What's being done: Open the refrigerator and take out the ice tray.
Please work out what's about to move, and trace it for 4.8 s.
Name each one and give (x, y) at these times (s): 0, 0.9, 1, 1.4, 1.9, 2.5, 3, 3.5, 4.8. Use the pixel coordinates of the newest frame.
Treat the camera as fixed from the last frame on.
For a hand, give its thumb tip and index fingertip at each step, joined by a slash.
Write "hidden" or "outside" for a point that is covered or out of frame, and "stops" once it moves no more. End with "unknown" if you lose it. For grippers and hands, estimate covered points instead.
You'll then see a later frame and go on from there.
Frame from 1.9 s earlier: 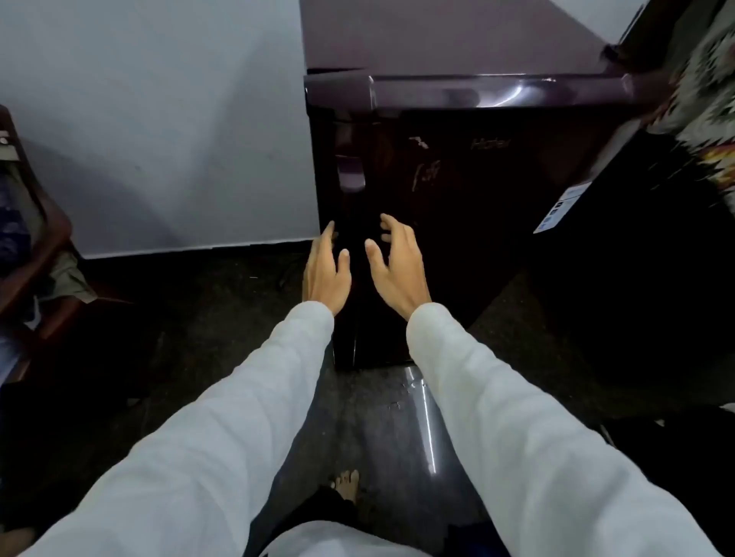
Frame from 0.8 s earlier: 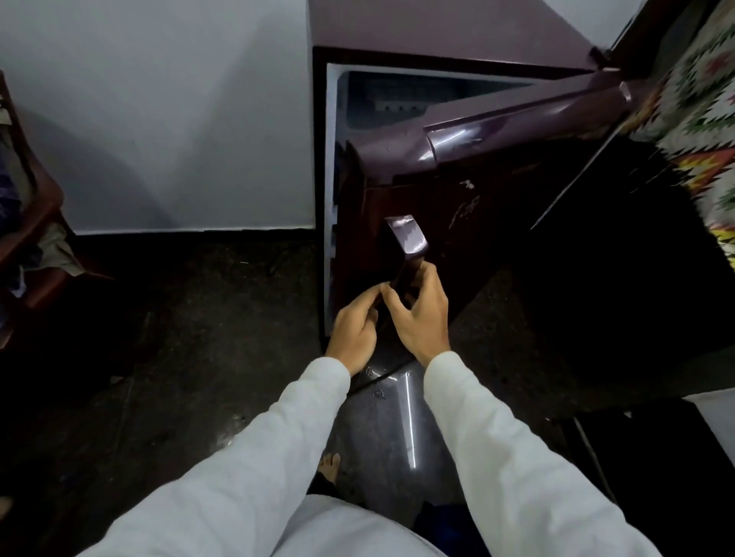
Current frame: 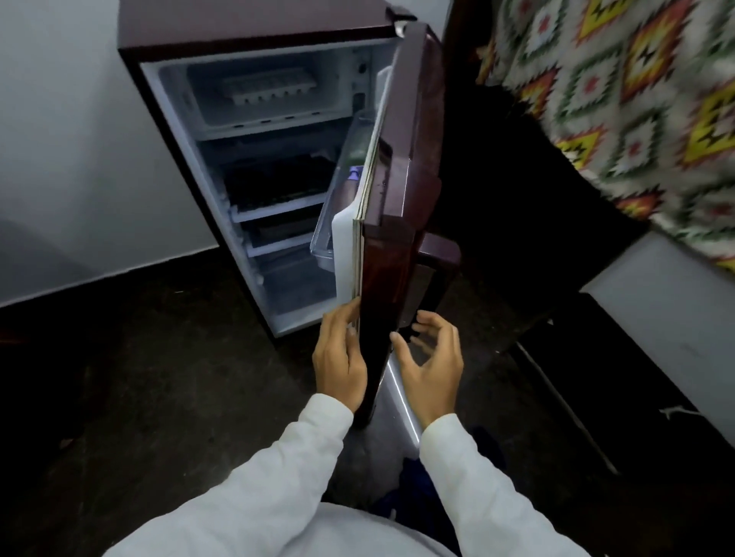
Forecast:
maroon refrigerator door: (385, 207) (452, 231) (459, 232) (475, 213) stops
white ice tray: (268, 85) (268, 85) (268, 85) (268, 85) (268, 85) (268, 85) (268, 85) (259, 87) (310, 185)
left hand: (348, 326)/(356, 299) (499, 330)/(529, 292) (499, 329)/(529, 291) (442, 321)/(465, 285) (313, 228)/(310, 202) (247, 151)/(242, 132) (233, 105)/(230, 92) (226, 98)/(227, 100) (259, 175)/(264, 168)
right hand: (394, 335)/(418, 314) (549, 300)/(574, 291) (553, 297)/(580, 288) (474, 313)/(490, 299) (341, 238)/(357, 218) (281, 152)/(302, 130) (290, 97)/(301, 78) (294, 77)/(301, 72) (361, 210)/(365, 204)

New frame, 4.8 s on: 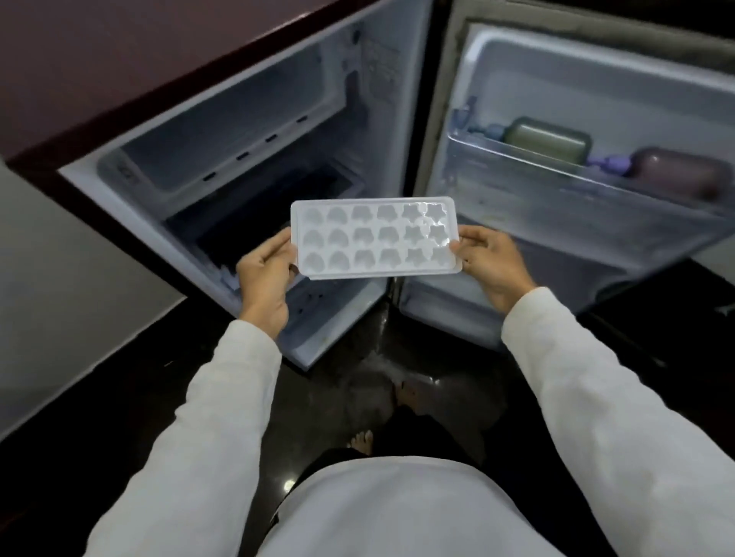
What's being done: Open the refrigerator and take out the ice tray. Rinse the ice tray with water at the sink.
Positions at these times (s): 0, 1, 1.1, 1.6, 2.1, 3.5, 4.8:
white ice tray: (374, 238) outside outside outside outside outside outside
left hand: (295, 247)/(291, 231) outside outside outside outside outside outside
right hand: (450, 248)/(447, 235) outside outside outside outside outside outside

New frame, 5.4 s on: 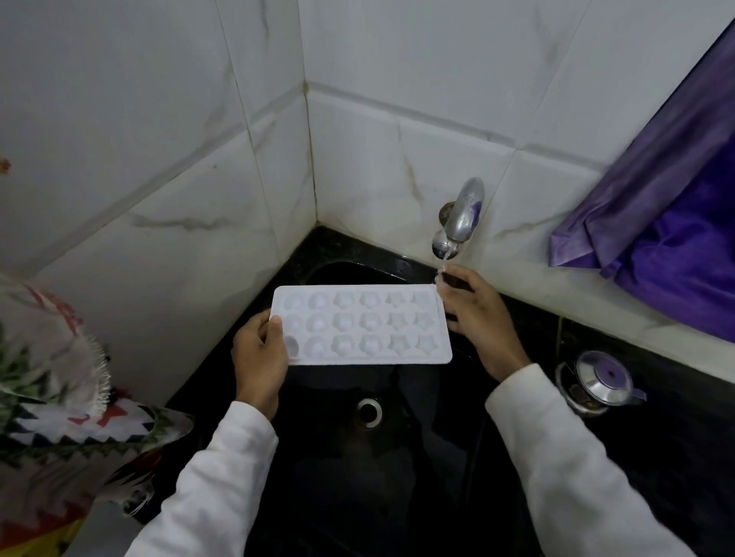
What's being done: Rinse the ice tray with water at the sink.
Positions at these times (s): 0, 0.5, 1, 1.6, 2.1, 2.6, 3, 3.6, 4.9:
white ice tray: (361, 324) (374, 311) (370, 325) (364, 319) (366, 313) (365, 299) (358, 299) (363, 293) (364, 301)
left hand: (275, 316)/(285, 308) (294, 307)/(300, 302) (294, 319)/(300, 312) (292, 317)/(297, 311) (292, 314)/(296, 308) (295, 307)/(299, 301) (288, 303)/(291, 296) (292, 300)/(293, 296) (288, 307)/(293, 300)
right hand: (439, 284)/(440, 271) (438, 304)/(439, 289) (433, 307)/(424, 296) (432, 300)/(424, 287) (429, 305)/(437, 295) (402, 301)/(428, 290) (394, 300)/(422, 286) (421, 309)/(440, 301) (458, 298)/(441, 296)

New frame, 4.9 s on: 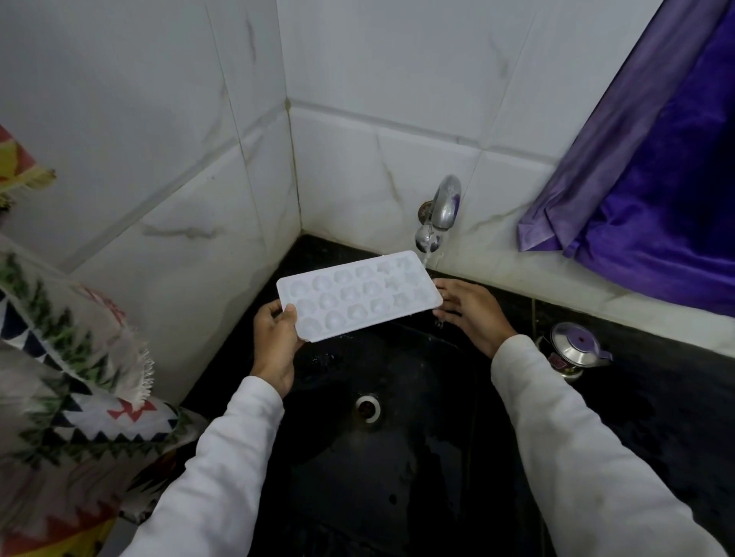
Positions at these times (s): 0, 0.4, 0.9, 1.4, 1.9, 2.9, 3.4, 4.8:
white ice tray: (359, 295) (364, 314) (385, 326) (388, 326) (394, 311) (377, 306) (384, 304) (380, 287)
left hand: (289, 306)/(292, 300) (294, 316)/(298, 311) (314, 328)/(315, 319) (317, 332)/(319, 322) (328, 311)/(331, 298) (310, 306)/(316, 295) (318, 303)/(322, 291) (314, 290)/(317, 283)
right hand: (445, 285)/(429, 284) (434, 312)/(429, 309) (457, 339)/(453, 333) (463, 335)/(455, 325) (468, 312)/(469, 293) (421, 286)/(408, 279) stops

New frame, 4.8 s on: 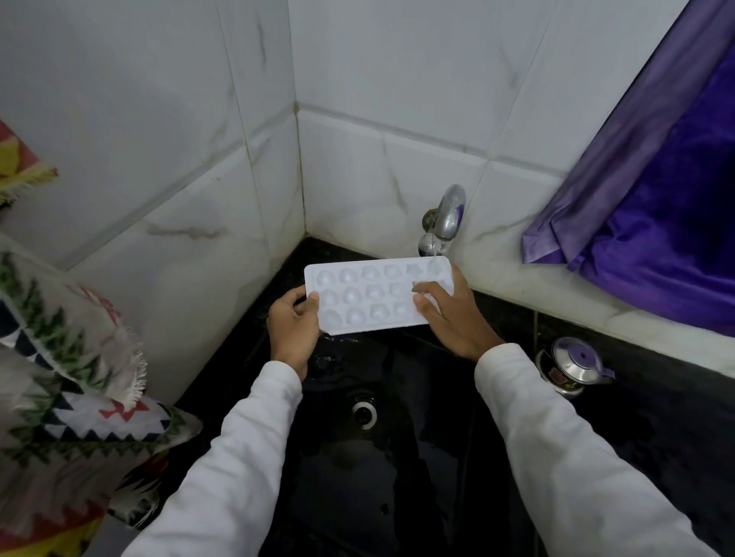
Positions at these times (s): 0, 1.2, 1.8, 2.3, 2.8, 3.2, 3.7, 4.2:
white ice tray: (380, 294) (380, 313) (392, 329) (395, 330) (407, 337) (404, 314) stops
left hand: (313, 294)/(317, 287) (304, 312)/(310, 303) (318, 337)/(324, 327) (316, 339)/(324, 326) (338, 325)/(345, 311) (340, 304)/(346, 296) (342, 302)/(350, 291) (341, 298)/(347, 286)
right hand: (417, 298)/(412, 291) (447, 300)/(450, 291) (465, 332)/(463, 327) (470, 336)/(467, 333) (480, 323)/(484, 311) (444, 307)/(448, 285) (428, 305)/(420, 294) (423, 301)/(420, 289)

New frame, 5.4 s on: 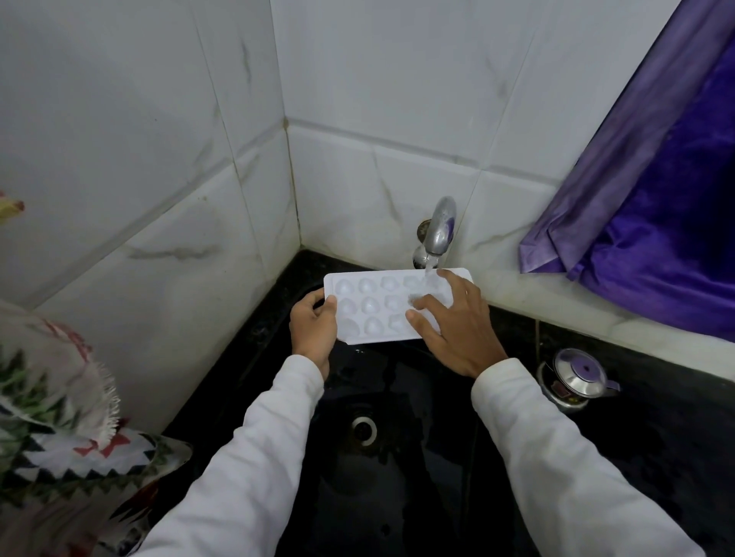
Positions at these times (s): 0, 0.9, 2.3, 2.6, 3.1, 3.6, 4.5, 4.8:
white ice tray: (399, 306) (398, 304) (398, 301) (403, 323) (414, 345) (421, 337) (423, 336) (431, 326)
left hand: (329, 299)/(337, 290) (328, 296)/(333, 290) (327, 295)/(332, 288) (328, 313)/(335, 305) (336, 332)/(336, 326) (336, 335)/(339, 325) (355, 321)/(357, 308) (359, 315)/(364, 307)
right hand: (413, 312)/(415, 305) (415, 315)/(419, 300) (409, 330)/(419, 323) (459, 315)/(468, 309) (467, 353)/(474, 340) (491, 351)/(490, 341) (481, 331)/(503, 315) (436, 321)/(432, 310)

